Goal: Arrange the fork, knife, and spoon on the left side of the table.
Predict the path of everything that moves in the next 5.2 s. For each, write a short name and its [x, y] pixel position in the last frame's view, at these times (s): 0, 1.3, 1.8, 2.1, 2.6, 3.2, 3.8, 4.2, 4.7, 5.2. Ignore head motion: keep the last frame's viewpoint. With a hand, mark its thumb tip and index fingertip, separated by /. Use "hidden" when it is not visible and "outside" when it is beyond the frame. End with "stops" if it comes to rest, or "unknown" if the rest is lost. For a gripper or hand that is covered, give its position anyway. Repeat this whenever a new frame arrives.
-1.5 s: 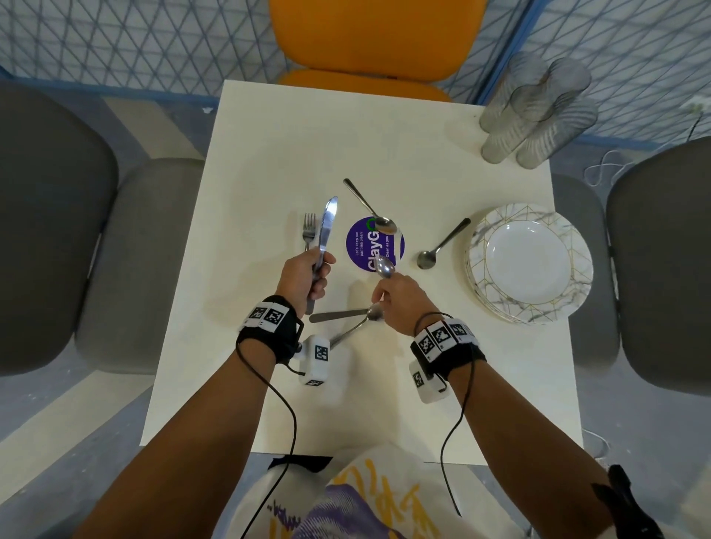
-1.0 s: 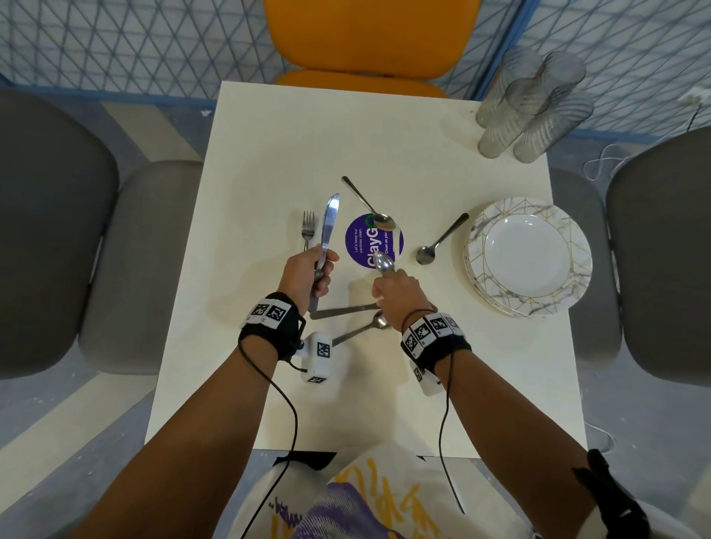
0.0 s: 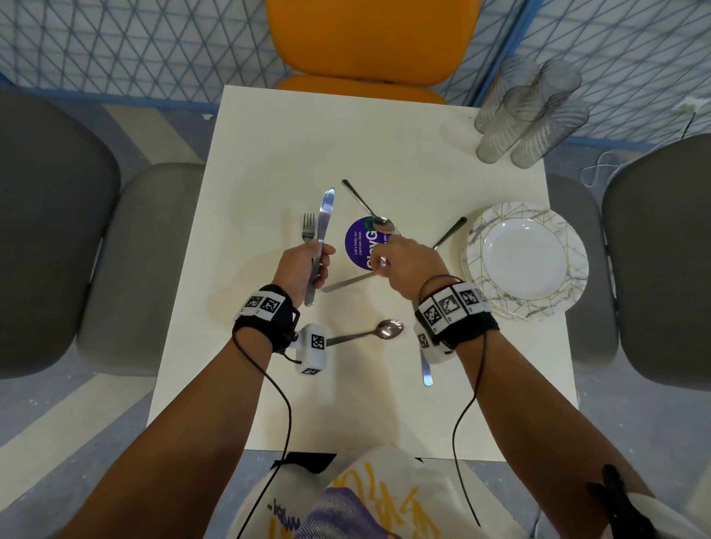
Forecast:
silver table knife: [319, 246] [357, 242] [351, 239] [342, 245] [357, 257] [361, 262] [366, 270] [371, 267] [379, 262] [371, 262]
silver table knife: [367, 276] [358, 239] hidden hidden hidden hidden hidden hidden hidden hidden
silver table knife: [423, 353] [423, 353] [423, 353] [423, 353] [423, 353] [423, 353] [431, 317] [416, 270] [389, 259] hidden
silver spoon: [397, 268] [397, 268] [397, 268] [397, 268] [413, 276] [403, 290] stops
left hand: [318, 247]/[332, 256] [352, 238]/[363, 254] [347, 234]/[348, 252] [339, 235]/[345, 256] [358, 238]/[361, 264] [364, 252]/[368, 270] [363, 275]/[377, 277] [372, 267]/[386, 273] [378, 256]/[394, 268] [371, 260]/[379, 272]
right hand: [381, 270]/[375, 264] [363, 205]/[372, 183] [394, 195]/[393, 191] [438, 239]/[429, 234] [419, 302]/[423, 301] [415, 297]/[427, 300] [411, 294]/[426, 304] [405, 244]/[410, 247] [384, 232]/[393, 233] [375, 237]/[381, 206]

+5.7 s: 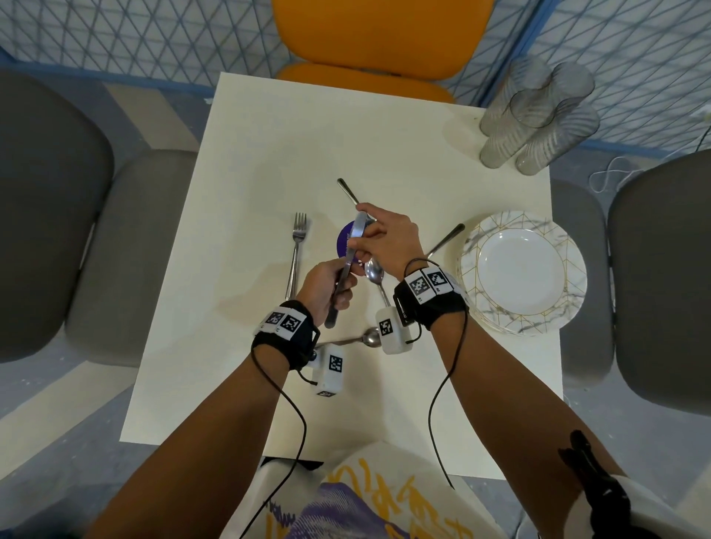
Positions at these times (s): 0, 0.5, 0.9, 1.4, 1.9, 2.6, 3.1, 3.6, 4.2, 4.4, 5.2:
silver table knife: [347, 269] [331, 251] [329, 253] [326, 256] stops
silver spoon: [349, 341] [349, 341] [349, 341] [349, 341] [349, 341] [363, 341] [363, 311] [340, 279] [367, 282] [367, 282] [354, 265]
left hand: [347, 261]/[359, 275] [328, 260]/[325, 257] [323, 261]/[323, 260] [325, 262]/[322, 264] [330, 257]/[320, 249] [365, 328]/[371, 329] [366, 311]/[375, 318] [342, 277]/[354, 279] [365, 272]/[381, 272] [368, 271]/[381, 274] [353, 262]/[367, 261]
right hand: [353, 245]/[358, 210] [328, 233]/[329, 207] [323, 240]/[334, 213] [320, 242]/[331, 215] [332, 224]/[337, 211] [381, 334]/[387, 324] [396, 285]/[395, 285] [384, 298]/[391, 295] [376, 282]/[370, 293] [376, 283]/[372, 290] [435, 248]/[426, 246]

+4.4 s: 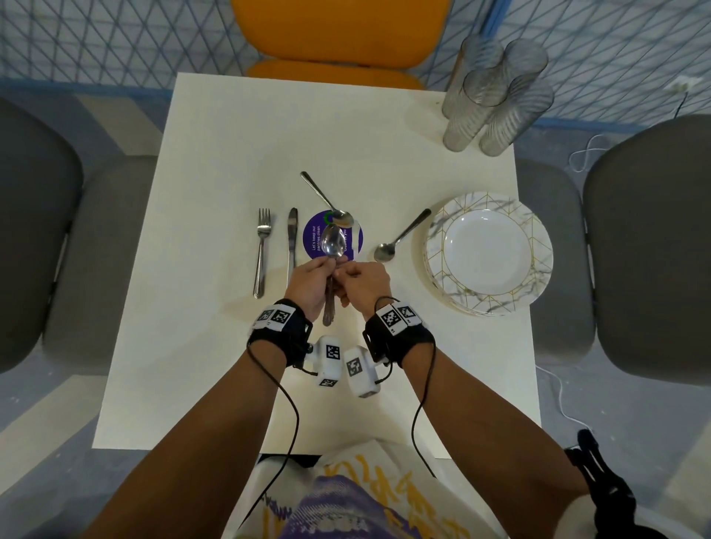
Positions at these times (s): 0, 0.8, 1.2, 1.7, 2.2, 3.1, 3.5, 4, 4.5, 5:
silver spoon: [331, 272] [317, 257] [318, 248] [335, 249] [327, 249] [297, 233] [301, 221] [335, 246] stops
silver spoon: [402, 235] [397, 239] [374, 219] [344, 253] [327, 249] hidden hidden hidden hidden hidden
silver spoon: [327, 200] [327, 200] [327, 200] [327, 200] [327, 200] [333, 201] [363, 213] [339, 253] [337, 249] hidden
left hand: [331, 262]/[345, 264] [316, 254]/[331, 252] [318, 247]/[331, 245] [333, 241]/[347, 242] [324, 243]/[339, 244] [297, 228]/[310, 229] [297, 218]/[313, 217] [334, 232]/[351, 235] [333, 236]/[348, 242] [341, 241]/[349, 248]
right hand: [340, 273]/[336, 280] [401, 235]/[392, 234] [385, 221]/[382, 220] [343, 242]/[344, 241] [336, 238]/[333, 241] [339, 213]/[352, 208] [371, 178]/[371, 181] [340, 209]/[340, 203] [344, 203]/[346, 197] [350, 203]/[346, 204]

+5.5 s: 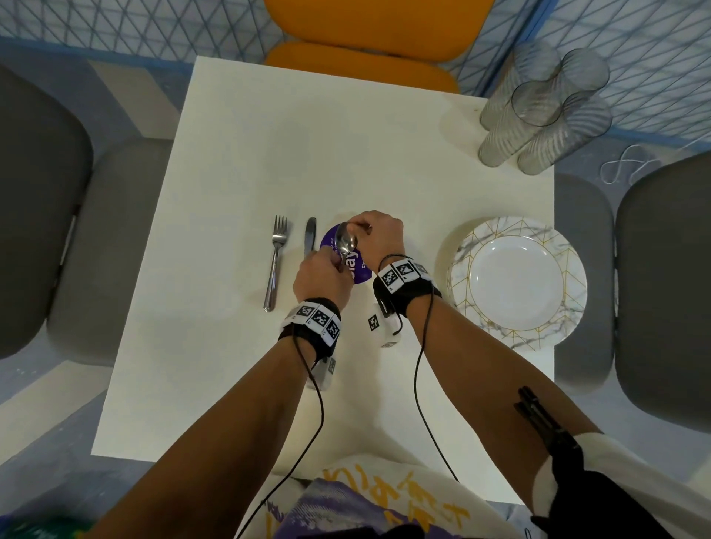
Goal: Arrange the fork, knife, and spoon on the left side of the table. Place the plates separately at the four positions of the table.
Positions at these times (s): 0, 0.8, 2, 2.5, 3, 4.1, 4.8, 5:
white marble-patterned plate: [518, 282] [518, 282] [518, 282] [518, 282] [513, 282] [409, 264] [486, 287] [482, 282]
white marble-patterned plate: hidden hidden hidden hidden hidden [345, 297] [297, 290] [300, 292]
left hand: [342, 262]/[338, 263] [343, 259]/[336, 256] [351, 282]/[357, 282] [417, 285]/[423, 283] [471, 267]/[463, 275] [300, 266]/[322, 272] [231, 272]/[258, 279] [233, 272]/[258, 281]
right hand: [355, 227]/[351, 226] [353, 223]/[352, 223] [386, 274]/[375, 269] [499, 304]/[487, 291] [553, 282]/[591, 276] [491, 275]/[485, 279] [543, 325]/[550, 329] [537, 321]/[547, 329]

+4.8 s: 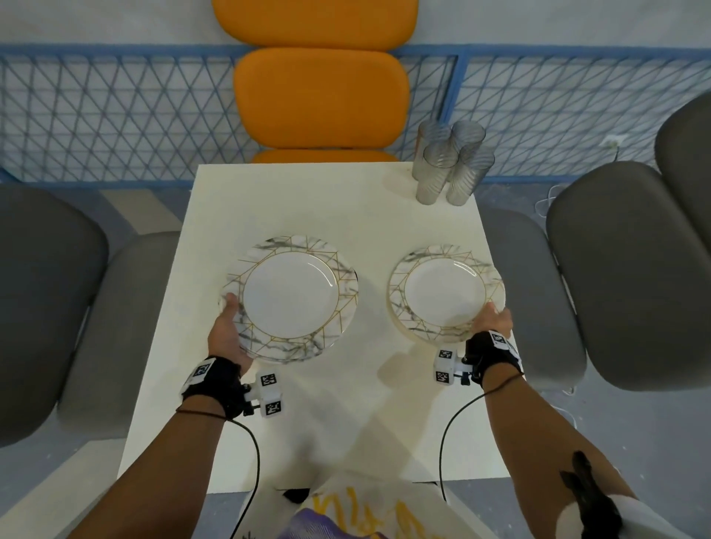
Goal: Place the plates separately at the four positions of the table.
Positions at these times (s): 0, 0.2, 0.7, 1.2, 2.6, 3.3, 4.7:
white marble-patterned plate: [290, 297] [292, 297] [295, 293] [290, 283] [329, 195] stops
white marble-patterned plate: hidden hidden hidden hidden [243, 280] [242, 295] [215, 293]
left hand: [238, 292]/[259, 299] [239, 291]/[259, 299] [245, 284]/[261, 292] [220, 269]/[248, 276] [188, 284]/[213, 267] [164, 289]/[197, 290] outside/[40, 357]
right hand: [490, 305]/[501, 310] [486, 304]/[499, 312] [466, 303]/[486, 292] [349, 264]/[357, 252] [366, 213]/[368, 207] [282, 261]/[291, 251] [253, 296]/[268, 286]

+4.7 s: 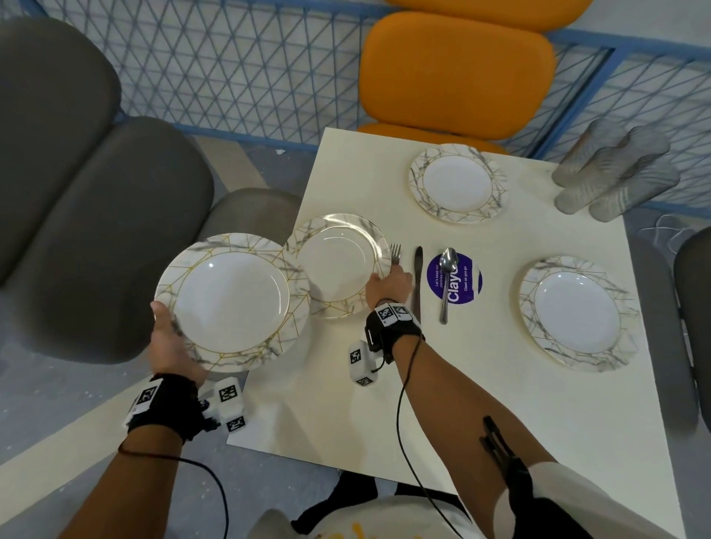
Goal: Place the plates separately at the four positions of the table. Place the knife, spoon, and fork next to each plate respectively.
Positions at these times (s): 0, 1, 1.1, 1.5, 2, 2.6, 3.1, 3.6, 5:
white marble-patterned plate: [232, 301] [250, 298] [252, 297] [268, 295] [371, 323] [447, 400] [453, 411] stops
left hand: [159, 301]/[192, 296] [180, 295]/[213, 289] [182, 297]/[214, 290] [195, 289]/[227, 289] [309, 305]/[331, 304] [394, 373]/[388, 367] [401, 373]/[395, 372] [397, 359]/[395, 363] [429, 298]/[431, 305]
right hand: [379, 276]/[392, 269] [336, 320]/[340, 291] [336, 318]/[341, 289] [364, 291]/[359, 273] [433, 300]/[434, 283] [509, 394]/[512, 377] [509, 401]/[517, 388] [516, 392]/[525, 382] [443, 260]/[444, 259]

